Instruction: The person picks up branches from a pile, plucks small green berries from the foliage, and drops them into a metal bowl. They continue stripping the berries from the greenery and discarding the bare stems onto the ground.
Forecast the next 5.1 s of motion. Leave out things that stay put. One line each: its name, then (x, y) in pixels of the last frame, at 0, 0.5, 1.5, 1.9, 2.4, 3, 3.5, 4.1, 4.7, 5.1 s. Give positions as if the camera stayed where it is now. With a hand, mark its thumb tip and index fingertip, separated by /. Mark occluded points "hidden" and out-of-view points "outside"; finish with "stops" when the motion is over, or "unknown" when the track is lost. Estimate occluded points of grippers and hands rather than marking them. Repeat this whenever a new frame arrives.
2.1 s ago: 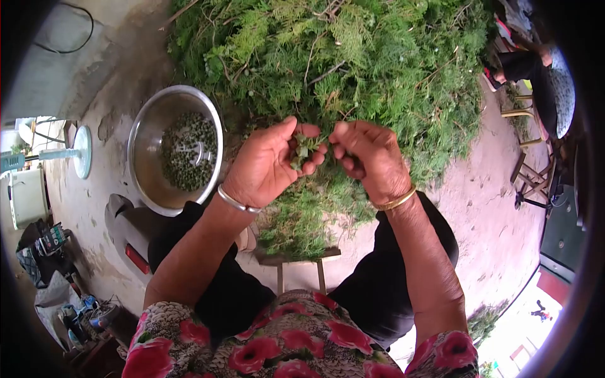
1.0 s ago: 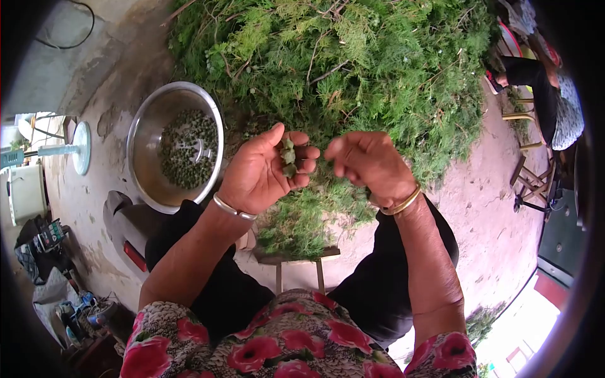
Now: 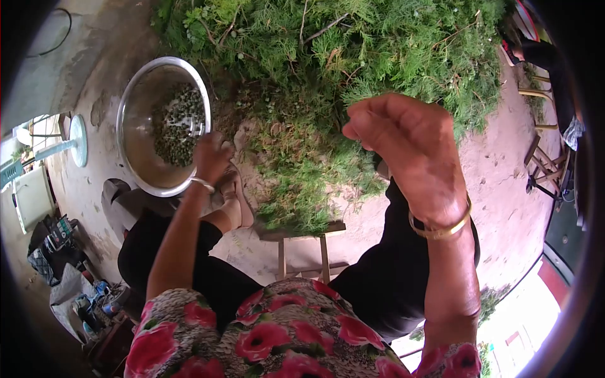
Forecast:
clump of loose green foliage scraps: (297, 206) (295, 204) (301, 206) (301, 206) (301, 206) (299, 182) (372, 113) (372, 113) (334, 161) hidden
left hand: (232, 148)/(218, 132) (306, 230)/(309, 213) (295, 163)/(297, 165) (298, 167)/(301, 171) (223, 156)/(232, 158) (296, 182)/(285, 188) (306, 155)/(283, 128) (318, 198)/(316, 158) (316, 209)/(320, 200) (367, 207)/(367, 204)
right hand: (359, 114)/(360, 128) (382, 116)/(375, 115) (417, 113)/(403, 115) (371, 127)/(374, 127) (363, 133)/(370, 123) (346, 138)/(367, 117) (363, 164)/(380, 122) (377, 169)/(384, 139) (364, 168)/(383, 135) (446, 120)/(449, 125)

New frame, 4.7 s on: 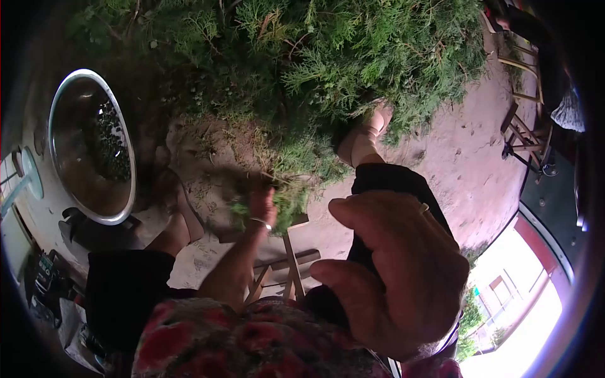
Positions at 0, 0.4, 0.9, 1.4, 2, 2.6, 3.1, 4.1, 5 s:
small green cypress sprig: hidden hidden (279, 130) (258, 134) (282, 157) (277, 136) (281, 142) hidden hidden
left hand: (272, 202)/(275, 192) (329, 197)/(329, 193) (284, 155)/(278, 151) (245, 183)/(244, 193) (264, 211)/(265, 215) (279, 170)/(281, 169) (280, 168)/(269, 171) (226, 101)/(206, 74) (184, 141)/(195, 148)
right hand: (310, 271)/(344, 212) (480, 222)/(472, 194) (538, 219)/(514, 223) (515, 211)/(495, 214) (511, 195)/(486, 196) (544, 201)/(514, 169) (527, 185)/(496, 169) (454, 220)/(451, 196) (419, 188)/(420, 183)

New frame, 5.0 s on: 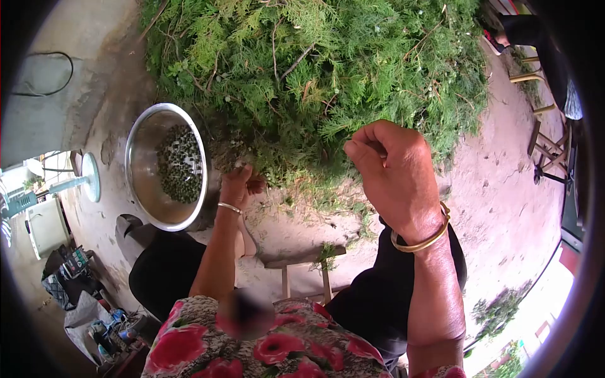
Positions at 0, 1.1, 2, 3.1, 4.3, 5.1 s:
thin cypress branch with berries: hidden (362, 144) (263, 136) (268, 149) (282, 142) (269, 169)
left hand: (250, 165)/(257, 173) (154, 189)/(187, 209) (264, 175)/(251, 174) (234, 163)/(232, 163) (216, 149)/(234, 156) (155, 132)/(169, 128)
right hand: (357, 147)/(362, 148) (371, 97)/(341, 116) (251, 148)/(264, 160) (256, 169)/(297, 193) (270, 161)/(282, 167) (297, 180)/(261, 156)

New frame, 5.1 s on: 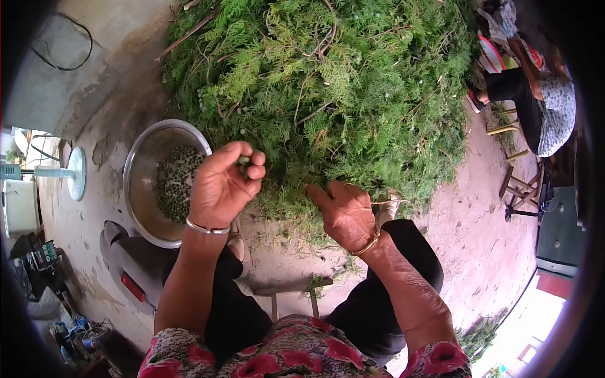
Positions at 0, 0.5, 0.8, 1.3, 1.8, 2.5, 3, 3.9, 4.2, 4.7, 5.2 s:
thin cypress branch with berries: (312, 197) (313, 191) (348, 179) (348, 185) (356, 173) (312, 187) (299, 212) (331, 183) (326, 184) (333, 188) (332, 188)
left hand: (230, 147)/(246, 147) (249, 152)/(256, 159) (282, 168)/(289, 172) (332, 220)/(324, 230) (325, 215)/(321, 227) (258, 144)/(268, 154) (273, 157)/(286, 171) (273, 170)/(279, 173) (299, 191)/(302, 195) (274, 168)/(282, 168) (271, 166)/(277, 171)
right hand: (331, 207)/(309, 186) (336, 189)/(327, 181) (339, 171)/(333, 181) (342, 167)/(332, 155) (335, 184)/(328, 166) (343, 200)/(312, 167) (317, 218)/(285, 202) (305, 193)/(307, 174) (299, 208)/(302, 194) (326, 176)/(312, 187) (319, 193)/(310, 182)

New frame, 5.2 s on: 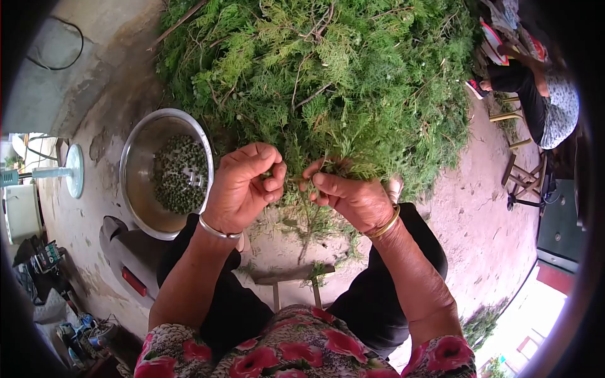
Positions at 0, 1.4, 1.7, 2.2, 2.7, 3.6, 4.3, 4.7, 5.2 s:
thin cypress branch with berries: (333, 175) (333, 177) (339, 167) (347, 173) (352, 182) (310, 169) (327, 175) (327, 180) (324, 186)
left hand: (265, 152)/(272, 157) (304, 185)/(301, 192) (202, 161)/(199, 156) (311, 236)/(309, 233) (301, 201)/(315, 202) (281, 172)/(300, 170) (299, 180)/(309, 179) (306, 193)/(322, 190) (297, 185)/(304, 190)
right hand: (318, 181)/(308, 168) (311, 205)/(306, 194) (354, 148)/(340, 153) (391, 132)/(373, 127) (403, 122)/(385, 127) (292, 198)/(326, 146) (328, 161)/(325, 164) (325, 166)/(322, 174) (319, 171)/(316, 171)

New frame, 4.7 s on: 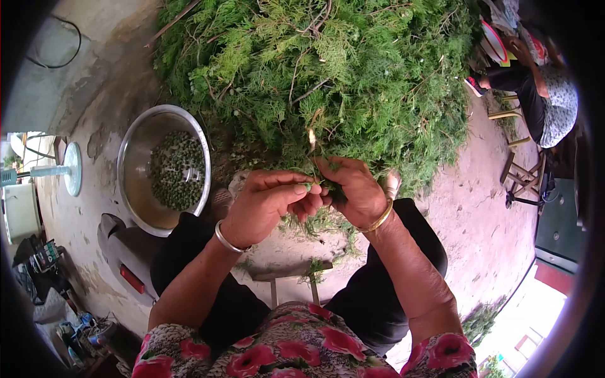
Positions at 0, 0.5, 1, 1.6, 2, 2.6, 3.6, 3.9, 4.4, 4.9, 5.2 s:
thin cypress branch with berries: (323, 175) (320, 181) (325, 177) (326, 180) (325, 178) (305, 295) (378, 344) (495, 254) hidden hidden hidden
left hand: (302, 188)/(318, 185) (294, 180)/(301, 185) (309, 189)/(303, 181) (307, 192)/(306, 194) (249, 159)/(263, 170) (285, 308)/(285, 284) (160, 253)/(148, 245) (234, 245)/(226, 238) (268, 227)/(266, 229) (291, 226)/(290, 217) (281, 219)/(278, 217)
right hand: (321, 161)/(318, 169) (315, 165)/(312, 166) (317, 167)/(323, 177) (312, 170)/(315, 174) (317, 167)/(311, 168) (287, 316)/(288, 301) (389, 347)/(384, 343) (496, 302)/(496, 299) (475, 242)/(477, 229) (329, 241)/(327, 222) (318, 247)/(315, 229)

